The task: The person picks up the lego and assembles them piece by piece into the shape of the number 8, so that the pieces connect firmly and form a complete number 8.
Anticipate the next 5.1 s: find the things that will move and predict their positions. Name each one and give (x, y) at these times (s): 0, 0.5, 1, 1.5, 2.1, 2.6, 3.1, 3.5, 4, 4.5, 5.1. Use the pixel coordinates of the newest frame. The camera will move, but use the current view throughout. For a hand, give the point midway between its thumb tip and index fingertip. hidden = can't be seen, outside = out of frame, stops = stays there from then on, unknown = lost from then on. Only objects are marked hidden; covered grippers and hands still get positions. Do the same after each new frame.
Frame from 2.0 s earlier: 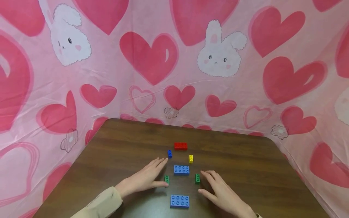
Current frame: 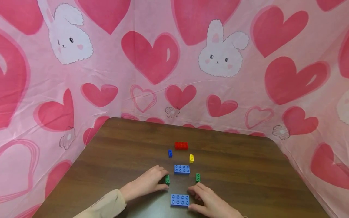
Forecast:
small green lego brick: (167, 179) (167, 180) (168, 179) (169, 182) (171, 189) (173, 195) stops
left hand: (168, 184) (167, 184) (168, 184) (169, 186) (172, 194) (174, 200) stops

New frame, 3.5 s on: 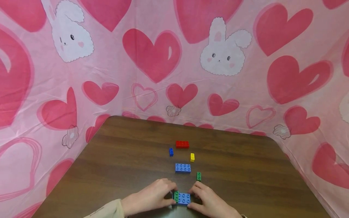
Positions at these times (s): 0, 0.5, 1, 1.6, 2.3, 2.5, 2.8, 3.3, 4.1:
right hand: (188, 204) (187, 204) (187, 204) (187, 204) (187, 204) (187, 204) (187, 204) (190, 197) (199, 179)

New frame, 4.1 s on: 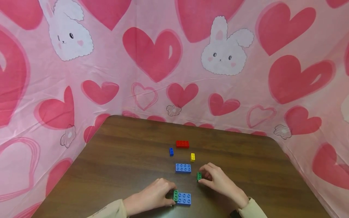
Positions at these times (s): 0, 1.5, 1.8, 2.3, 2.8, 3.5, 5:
small green lego brick: (199, 176) (200, 177) (199, 177) (199, 177) (199, 179) (198, 182) (195, 189)
right hand: (199, 179) (199, 181) (198, 181) (198, 181) (198, 183) (197, 186) (194, 193)

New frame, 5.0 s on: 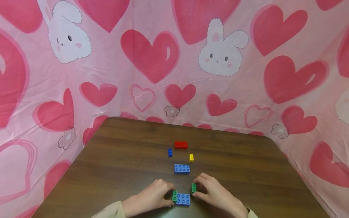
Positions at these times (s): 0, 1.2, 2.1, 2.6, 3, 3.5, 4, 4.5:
small green lego brick: (194, 188) (192, 193) (189, 196) stops
right hand: (193, 193) (190, 198) (187, 202) stops

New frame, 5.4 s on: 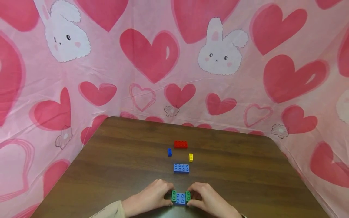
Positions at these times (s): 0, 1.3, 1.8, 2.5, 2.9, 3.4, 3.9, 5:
large light blue lego brick: (182, 168) (182, 168) (182, 168) (182, 168) (182, 169) (182, 169) (181, 170) (178, 174)
left hand: (175, 202) (174, 175) (176, 170) (177, 171) (177, 172) (178, 173) (177, 173) (173, 177)

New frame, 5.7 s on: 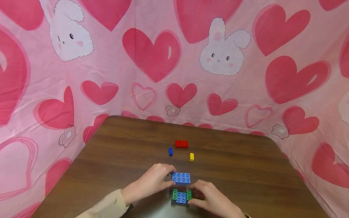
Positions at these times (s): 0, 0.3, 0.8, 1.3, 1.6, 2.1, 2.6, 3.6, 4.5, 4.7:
large light blue lego brick: (181, 178) (182, 181) (184, 186) (183, 189) (184, 191) stops
left hand: (176, 181) (177, 184) (179, 189) (179, 193) (178, 195) stops
right hand: (188, 199) (190, 194) (190, 191) (188, 194) (189, 196) (189, 197) stops

